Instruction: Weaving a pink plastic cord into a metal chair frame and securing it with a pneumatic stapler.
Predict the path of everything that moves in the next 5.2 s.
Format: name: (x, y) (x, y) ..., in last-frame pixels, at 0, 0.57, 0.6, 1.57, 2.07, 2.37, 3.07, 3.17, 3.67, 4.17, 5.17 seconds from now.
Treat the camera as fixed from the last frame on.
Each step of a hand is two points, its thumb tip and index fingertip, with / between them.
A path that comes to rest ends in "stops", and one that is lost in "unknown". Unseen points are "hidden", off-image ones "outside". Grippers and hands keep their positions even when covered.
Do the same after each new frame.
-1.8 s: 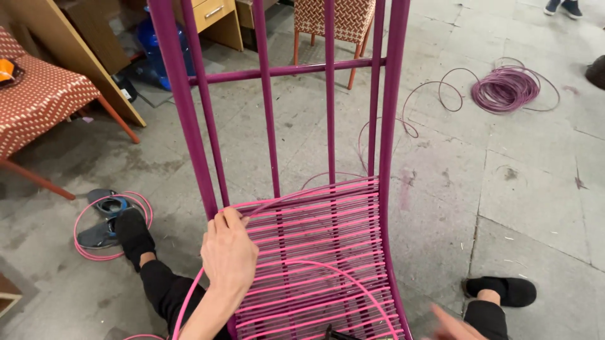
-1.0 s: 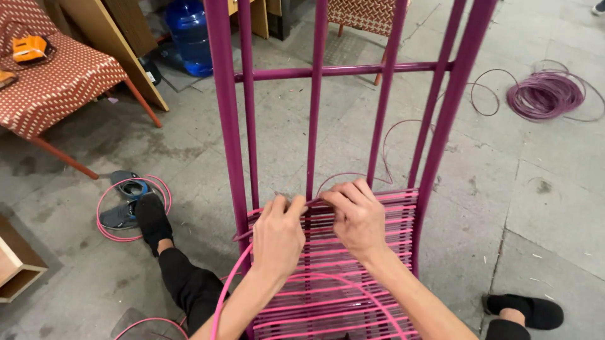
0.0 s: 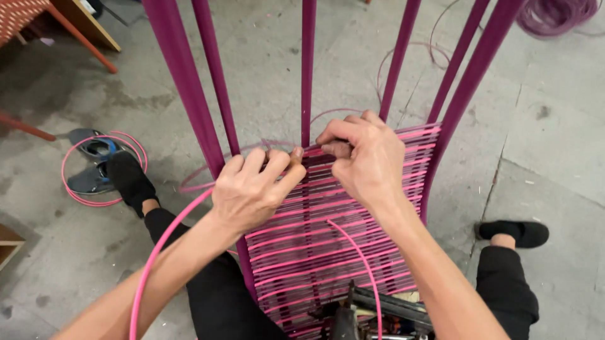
pink plastic cord: (180, 219) (176, 210) (178, 210) (174, 222) (170, 225) (167, 221) (173, 211) (171, 213) (180, 228) (182, 255) (153, 316)
purple plastic cord: (184, 187) (181, 172) (181, 173) (177, 174) (172, 174) (167, 170) (172, 165) (170, 165) (180, 181) (186, 202) (208, 204)
grey and yellow pneumatic stapler: (348, 319) (348, 319) (348, 319) (367, 261) (378, 229) (363, 226) (360, 227) (359, 226) (343, 313) (350, 324) outside
left hand: (293, 161)/(291, 164) (294, 156)/(286, 166) (293, 154)/(285, 166) (291, 155)/(289, 159) (295, 155)/(280, 167) (294, 154)/(275, 167) (295, 152)/(278, 165) (295, 150)/(278, 164) (291, 169)/(292, 166) (278, 168)/(268, 168) (206, 223)/(190, 211)
right hand: (332, 146)/(326, 143) (347, 156)/(330, 148) (351, 162)/(333, 149) unknown

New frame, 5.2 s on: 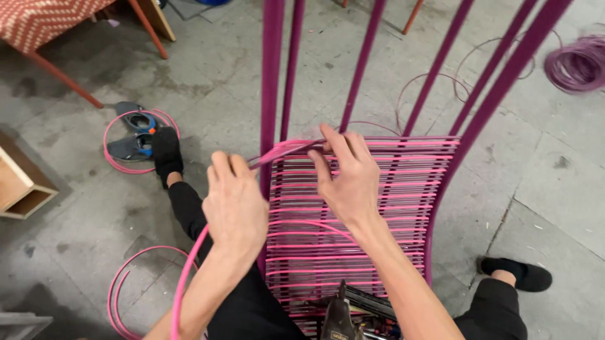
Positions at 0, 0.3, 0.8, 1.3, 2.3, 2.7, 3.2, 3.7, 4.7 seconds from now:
pink plastic cord: (199, 244) (202, 228) (236, 188) (190, 178) (220, 188) (212, 179) (244, 199) (255, 197) (246, 136)
purple plastic cord: (257, 163) (273, 149) (231, 155) (196, 141) (192, 202) (179, 195) (224, 213) (233, 213) (202, 179)
left hand: (250, 182)/(240, 168) (263, 180)/(250, 154) (283, 203)/(280, 192) (231, 146)/(234, 131) (248, 162)/(254, 154) (236, 167)/(241, 156) (258, 152)/(253, 155) (258, 147)/(257, 152) (265, 144)/(261, 144)
right hand: (316, 152)/(321, 129) (310, 144)/(300, 128) (299, 142)/(295, 139) (294, 141)/(298, 137) (291, 146)/(290, 139) (281, 150)/(281, 144) (284, 141)/(283, 141) (322, 194)/(316, 185) (306, 139)/(302, 139)

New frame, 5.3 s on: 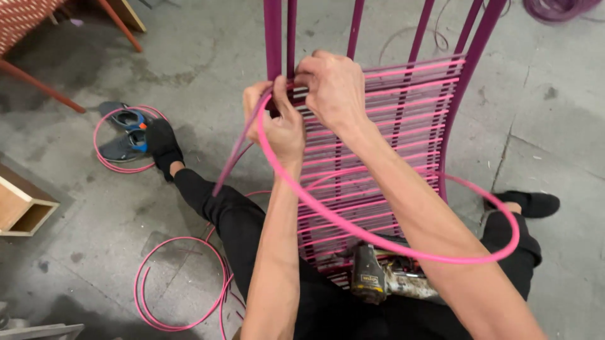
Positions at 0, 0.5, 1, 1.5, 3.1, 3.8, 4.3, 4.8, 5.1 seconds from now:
pink plastic cord: (276, 165) (279, 170) (284, 170) (277, 170) (267, 149) (269, 154) (271, 157) (265, 191) (257, 201)
purple plastic cord: (234, 151) (233, 147) (246, 149) (241, 146) (233, 154) (236, 154) (235, 156) (245, 153) (245, 144)
grey and yellow pneumatic stapler: (369, 274) (369, 274) (369, 274) (366, 270) hidden hidden (326, 113) (376, 190) (341, 273)
left hand: (283, 80)/(276, 89) (285, 83)/(273, 77) (286, 82)/(272, 70) (287, 79)/(273, 70) (285, 80)/(267, 69) (280, 85)/(264, 71) (283, 83)/(267, 70) (288, 93)/(280, 81) (294, 91)/(282, 76)
right hand: (302, 78)/(301, 81) (304, 82)/(302, 85) (359, 249)/(346, 228) (381, 326)/(387, 278) unknown

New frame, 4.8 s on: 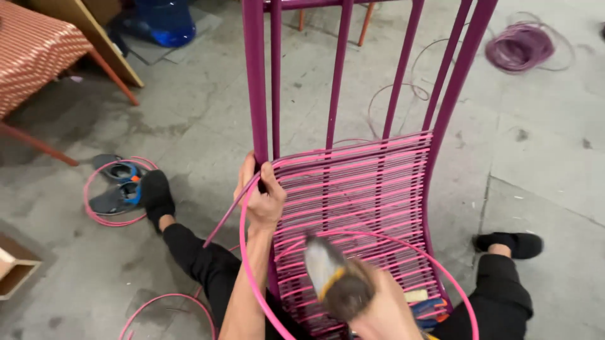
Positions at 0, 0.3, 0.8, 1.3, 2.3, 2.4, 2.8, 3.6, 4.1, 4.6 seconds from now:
pink plastic cord: (244, 255) (236, 267) (208, 274) (155, 217) (145, 203) (148, 203) (157, 207) (137, 215) (142, 209) (152, 196)
purple plastic cord: (225, 219) (225, 212) (216, 221) (257, 171) (241, 161) (215, 178) (222, 179) (205, 177) (198, 168) (198, 179)
grey and yellow pneumatic stapler: (333, 276) (321, 334) (309, 339) (308, 320) stops
cutters with pale yellow handles: hidden (374, 304) (374, 304) hidden hidden hidden hidden (316, 215) (301, 209) (308, 205)
left hand: (265, 162)/(258, 151) (269, 161)/(259, 148) (247, 183)/(254, 178) (233, 179)/(246, 186) (224, 167)/(254, 173) (228, 165)/(258, 169) (257, 168)/(270, 173) (252, 173)/(260, 177) (250, 170)/(258, 178) (244, 168)/(252, 179)
right hand: (341, 291)/(339, 260) (344, 339)/(332, 311) (323, 339)/(314, 309) (403, 325)/(395, 305) (411, 315)/(400, 301) (397, 326)/(387, 312) (391, 293)/(382, 285) (304, 195)/(303, 216) (281, 193)/(293, 212) (285, 183)/(299, 214)

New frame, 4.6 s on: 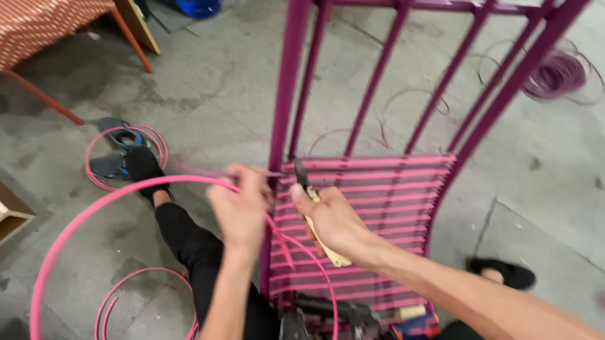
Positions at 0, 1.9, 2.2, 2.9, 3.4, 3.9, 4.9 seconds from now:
pink plastic cord: (151, 182) (229, 216) (174, 194) (209, 208) (303, 233) (489, 170) (436, 221)
purple plastic cord: (203, 170) hidden (333, 190) (321, 216) (317, 209) (422, 232) (282, 230)
left hand: (253, 165)/(260, 177) (268, 225)/(274, 226) (270, 166)/(306, 172) (271, 200)/(288, 197) (49, 241)/(59, 207) (381, 241)/(368, 246) (361, 250)/(367, 236)
right hand: (295, 187)/(306, 222) (402, 199)/(397, 203) (365, 213)/(355, 232) (351, 222)/(342, 242) (380, 238)/(358, 237) (492, 252)/(479, 237) (394, 232)/(392, 245)

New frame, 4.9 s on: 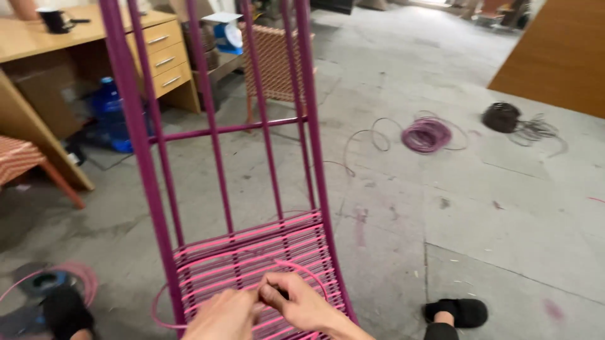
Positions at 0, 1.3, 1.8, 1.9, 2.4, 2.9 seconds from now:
pink plastic cord: (304, 271) (237, 275) outside outside (202, 322) (244, 334)
purple plastic cord: (159, 316) (229, 303) outside outside (175, 313) outside
left hand: (247, 317)/(256, 302) outside unknown
right hand: (261, 291)/(266, 303) (390, 232)/(383, 231) (225, 339)/(228, 330) (231, 331)/(229, 322) (322, 320)/(315, 310) (358, 247)/(321, 255)

